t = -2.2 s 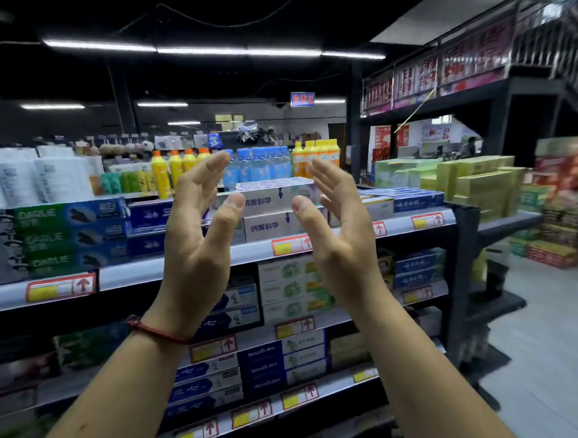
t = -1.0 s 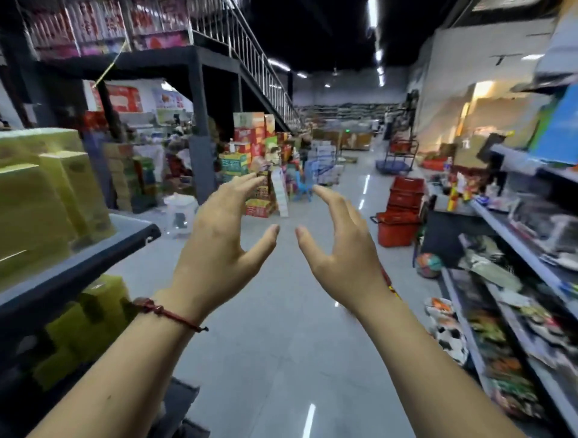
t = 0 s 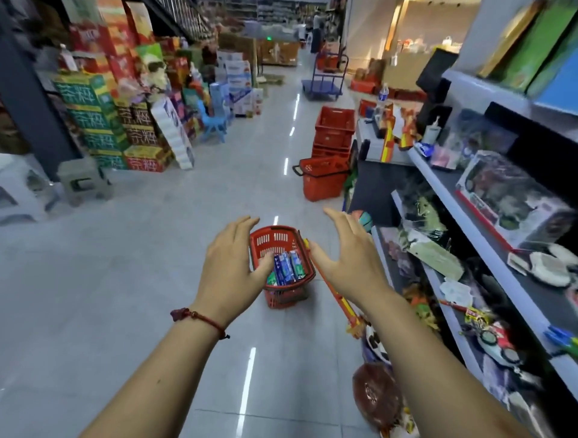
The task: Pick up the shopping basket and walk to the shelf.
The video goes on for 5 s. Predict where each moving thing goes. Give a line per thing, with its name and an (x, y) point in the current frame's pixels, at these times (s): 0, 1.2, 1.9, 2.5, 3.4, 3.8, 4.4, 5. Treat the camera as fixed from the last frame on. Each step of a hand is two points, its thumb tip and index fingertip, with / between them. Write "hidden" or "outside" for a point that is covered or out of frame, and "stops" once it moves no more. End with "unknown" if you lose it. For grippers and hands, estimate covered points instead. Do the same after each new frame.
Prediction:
red shopping basket: (282, 264) (282, 264) (278, 262) (285, 292) (258, 300) (203, 354) outside hidden
left hand: (271, 253)/(257, 219) (280, 249)/(278, 254) (288, 285)/(285, 293) (266, 321)/(263, 327) (233, 346)/(242, 357) outside outside unknown
right hand: (312, 242)/(324, 210) (278, 225)/(275, 219) (289, 256)/(281, 248) (293, 256)/(289, 248) (260, 247)/(250, 248) (181, 267)/(167, 271) outside unknown

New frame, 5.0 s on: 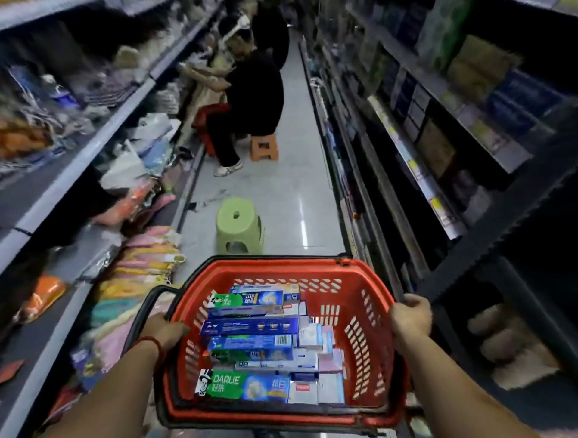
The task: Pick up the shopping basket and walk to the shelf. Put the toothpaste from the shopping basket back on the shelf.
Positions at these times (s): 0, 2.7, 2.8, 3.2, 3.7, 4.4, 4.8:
red shopping basket: (282, 341) (319, 236) (322, 234) (333, 231) stops
green and blue Darlie toothpaste box: (251, 347) (251, 347) (251, 347) (251, 347) (311, 198) stops
left hand: (188, 333)/(184, 327) (324, 174)/(316, 182) (324, 174)/(317, 182) (313, 180)/(312, 182) (310, 187)/(312, 188) stops

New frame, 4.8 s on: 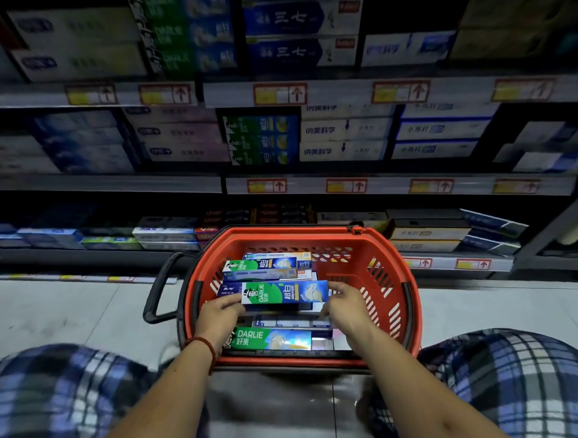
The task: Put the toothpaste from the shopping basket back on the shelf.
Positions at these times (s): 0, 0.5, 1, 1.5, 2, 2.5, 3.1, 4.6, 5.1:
green and blue Darlie toothpaste box: (284, 293) (286, 266) (300, 203) (270, 176) (234, 166) (186, 75) (189, 67) hidden hidden
green and blue Darlie toothpaste box: (260, 265) (260, 265) (260, 265) (260, 265) (260, 265) (260, 265) hidden (231, 264) (236, 262)
left hand: (244, 308)/(246, 295) (238, 278)/(245, 262) (242, 204)/(255, 193) (221, 184)/(231, 173) (185, 182)/(186, 159) (126, 90)/(128, 69) (156, 77)/(138, 62) (205, 276)/(198, 270) (209, 265)/(199, 257)
right hand: (330, 313)/(319, 288) (334, 291)/(322, 264) (344, 230)/(335, 202) (311, 187)/(302, 165) (275, 179)/(271, 153) (242, 95)/(227, 65) (229, 77)/(245, 59) (254, 274)/(261, 251) (259, 275)/(259, 258)

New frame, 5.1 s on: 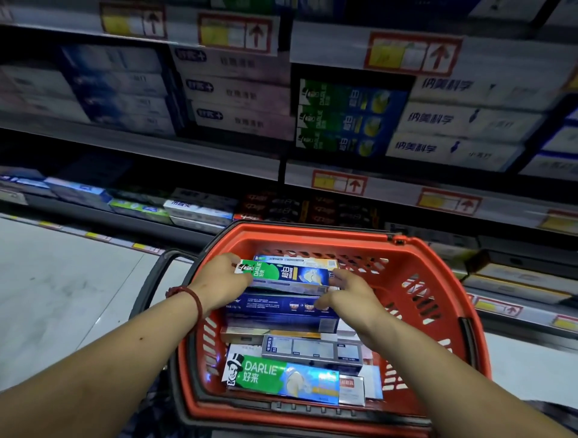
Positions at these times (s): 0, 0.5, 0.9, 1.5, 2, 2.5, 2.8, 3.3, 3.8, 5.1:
green and blue Darlie toothpaste box: (283, 274) (300, 237) (295, 149) outside outside outside stops
green and blue Darlie toothpaste box: (295, 261) (295, 261) (295, 261) (295, 261) (295, 261) (295, 261) (295, 261) (295, 261) (281, 268) (273, 254)
left hand: (252, 275)/(239, 260) (246, 241)/(251, 226) (214, 152)/(231, 122) outside outside outside (263, 65)/outside (288, 241)/(277, 198) (254, 288)/(245, 267) (237, 256)/(229, 241)
right hand: (316, 306)/(318, 281) (347, 274)/(349, 242) (353, 178)/(355, 139) outside outside outside (309, 40)/outside (306, 238)/(315, 186) (291, 302)/(298, 263) (308, 269)/(310, 247)

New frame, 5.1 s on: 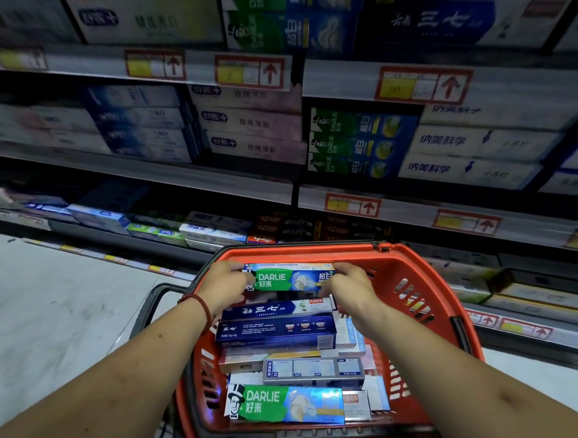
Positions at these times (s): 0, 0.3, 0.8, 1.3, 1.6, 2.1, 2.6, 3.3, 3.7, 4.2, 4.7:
green and blue Darlie toothpaste box: (289, 278) (289, 249) (282, 167) outside outside outside outside stops
left hand: (253, 281)/(245, 265) (237, 254)/(241, 236) (209, 189)/(213, 160) (187, 2)/outside outside outside outside (268, 226)/(261, 173) (279, 334)/(277, 296) (251, 412)/(251, 382) (262, 386)/(257, 364)
right hand: (325, 294)/(326, 271) (333, 274)/(340, 241) (351, 199)/(352, 152) outside outside outside outside (314, 207)/(321, 147) (315, 328)/(319, 281) (330, 410)/(331, 384) (329, 394)/(338, 390)

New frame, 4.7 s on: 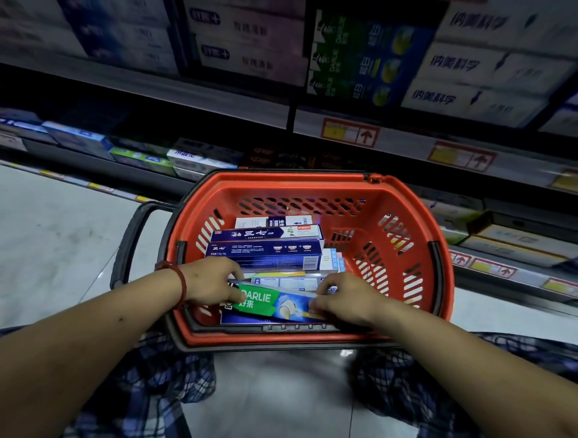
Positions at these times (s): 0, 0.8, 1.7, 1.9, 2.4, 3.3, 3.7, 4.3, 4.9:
green and blue Darlie toothpaste box: (274, 303) (303, 206) outside outside outside outside outside hidden hidden
dark blue Sanqi toothpaste box: (264, 253) (264, 253) (264, 253) (264, 253) (264, 253) (264, 253) (264, 253) (268, 250) (276, 245)
left hand: (248, 295)/(244, 279) (253, 202)/(251, 200) outside outside outside outside (274, 134)/(270, 92) (237, 262)/(236, 247) (230, 240)/(223, 231)
right hand: (310, 303)/(318, 301) (349, 211)/(348, 211) outside outside outside outside (291, 113)/(307, 63) (298, 264)/(309, 233) (310, 245)/(313, 240)

